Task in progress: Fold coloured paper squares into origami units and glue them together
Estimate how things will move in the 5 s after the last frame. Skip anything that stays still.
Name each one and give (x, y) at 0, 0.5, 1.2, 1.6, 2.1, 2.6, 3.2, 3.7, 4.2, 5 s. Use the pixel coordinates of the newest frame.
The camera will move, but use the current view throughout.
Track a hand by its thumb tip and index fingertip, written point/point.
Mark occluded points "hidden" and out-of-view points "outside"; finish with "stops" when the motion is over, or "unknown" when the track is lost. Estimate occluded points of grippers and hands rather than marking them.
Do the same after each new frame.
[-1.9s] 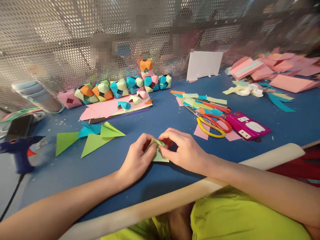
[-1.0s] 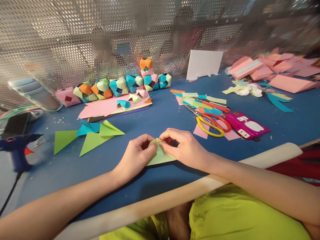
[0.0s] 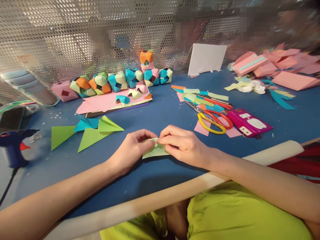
pale green origami paper: (156, 149) (158, 150) (160, 150) (159, 151) (158, 155) (156, 155) (156, 148) (158, 153) (162, 156) (162, 156)
left hand: (158, 141)/(158, 141) (156, 143)/(158, 144) (156, 145)/(160, 143) (155, 145)/(160, 149) (154, 147)/(155, 150) (153, 147)/(153, 148) (155, 143)/(150, 142) (156, 145)/(155, 144) (160, 143)/(158, 145) (160, 143)/(158, 148)
right hand: (166, 143)/(158, 146) (160, 142)/(161, 144) (163, 141)/(164, 147) (162, 143)/(163, 150) (160, 147)/(161, 149) (160, 144)/(160, 146) (163, 137)/(164, 142) (163, 143)/(159, 145) stops

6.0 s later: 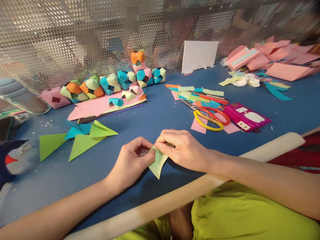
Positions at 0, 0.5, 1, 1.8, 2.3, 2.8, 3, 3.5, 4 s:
pale green origami paper: (158, 161) (155, 144) (155, 150) (157, 151) (159, 152) (160, 153) (161, 154) (158, 153) (159, 151)
left hand: (157, 150)/(154, 153) (148, 145)/(143, 147) (148, 144)/(143, 148) (151, 144)/(144, 149) (154, 145)/(148, 151) (157, 147)/(153, 147) (157, 147)/(155, 149) stops
right hand: (158, 142)/(160, 152) (160, 145)/(153, 134) (160, 139)/(158, 146) (155, 144)/(152, 143) (158, 143)/(155, 146) (160, 144)/(159, 150) (162, 144)/(160, 151) (156, 146)/(154, 147) (157, 146)/(155, 146)

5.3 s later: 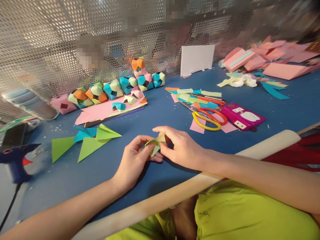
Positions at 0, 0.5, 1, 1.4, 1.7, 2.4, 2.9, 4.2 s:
pale green origami paper: (157, 143) (152, 148) (153, 149) (155, 147) (156, 148) (157, 151) (156, 148) (156, 145)
left hand: (157, 143)/(154, 142) (156, 142)/(155, 147) (156, 143)/(157, 148) (156, 145)/(155, 144) (158, 145)/(156, 145) (155, 143)/(157, 147) (153, 141)/(155, 141) (150, 140)/(152, 143)
right hand: (162, 142)/(153, 132) (160, 141)/(157, 148) (156, 144)/(154, 143) (156, 143)/(156, 144) (157, 143)/(158, 145) (159, 144)/(161, 149) (159, 141)/(156, 145) (159, 143)/(161, 144)

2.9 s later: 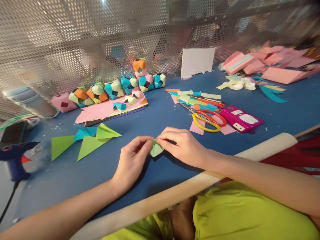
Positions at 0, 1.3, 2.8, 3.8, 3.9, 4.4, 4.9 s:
pale green origami paper: (156, 148) (156, 145) (154, 147) (158, 152) (158, 152) (161, 155) (158, 152)
left hand: (153, 141)/(154, 141) (151, 140)/(152, 143) (154, 141)/(153, 148) (158, 144)/(156, 151) (158, 144)/(156, 151) (161, 147)/(157, 154) (156, 143)/(159, 145)

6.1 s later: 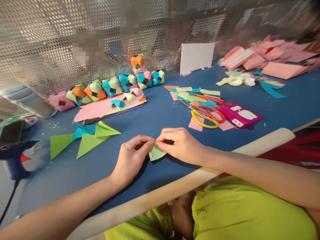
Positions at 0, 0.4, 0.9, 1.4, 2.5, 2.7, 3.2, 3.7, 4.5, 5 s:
pale green origami paper: (156, 152) (154, 148) (154, 150) (152, 147) (150, 140) (149, 139) (147, 142) (144, 109) (138, 108) (138, 108)
left hand: (155, 141)/(156, 144) (152, 139)/(153, 143) (150, 142)/(149, 146) (151, 140)/(151, 140) (147, 138)/(146, 138) (148, 139)/(144, 139) (145, 145)/(139, 142) (149, 142)/(145, 142) (169, 201)/(176, 194) (176, 217)/(174, 207)
right hand: (157, 142)/(159, 148) (159, 142)/(163, 148) (155, 144)/(160, 150) (154, 140)/(158, 144) (151, 138)/(156, 143) (152, 143)/(158, 146) (149, 142)/(153, 147) (146, 107)/(148, 112) (94, 132)/(94, 131) (88, 126)/(89, 131)

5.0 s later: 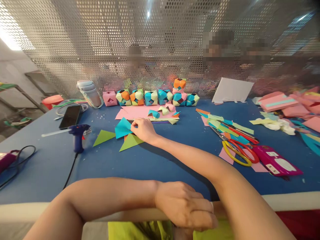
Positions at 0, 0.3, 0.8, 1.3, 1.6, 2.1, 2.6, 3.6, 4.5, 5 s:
lime green folded paper triangle: (143, 135) (144, 135) (145, 135) (145, 131) (141, 133) (165, 128) (167, 125) (170, 120) (173, 134) (176, 130)
left hand: (209, 233)/(205, 224) (211, 234)/(196, 220) (210, 216)/(203, 208) (208, 203)/(209, 202) (207, 202)/(208, 202) (197, 184)/(195, 188) (181, 141)/(175, 137) (163, 119)/(163, 119) (168, 134)/(167, 132) (169, 132)/(170, 130)
right hand: (133, 126)/(132, 129) (129, 123)/(130, 127) (146, 131)/(148, 131) (150, 131)/(151, 136) (147, 130)/(146, 135) (162, 124)/(171, 132) unknown

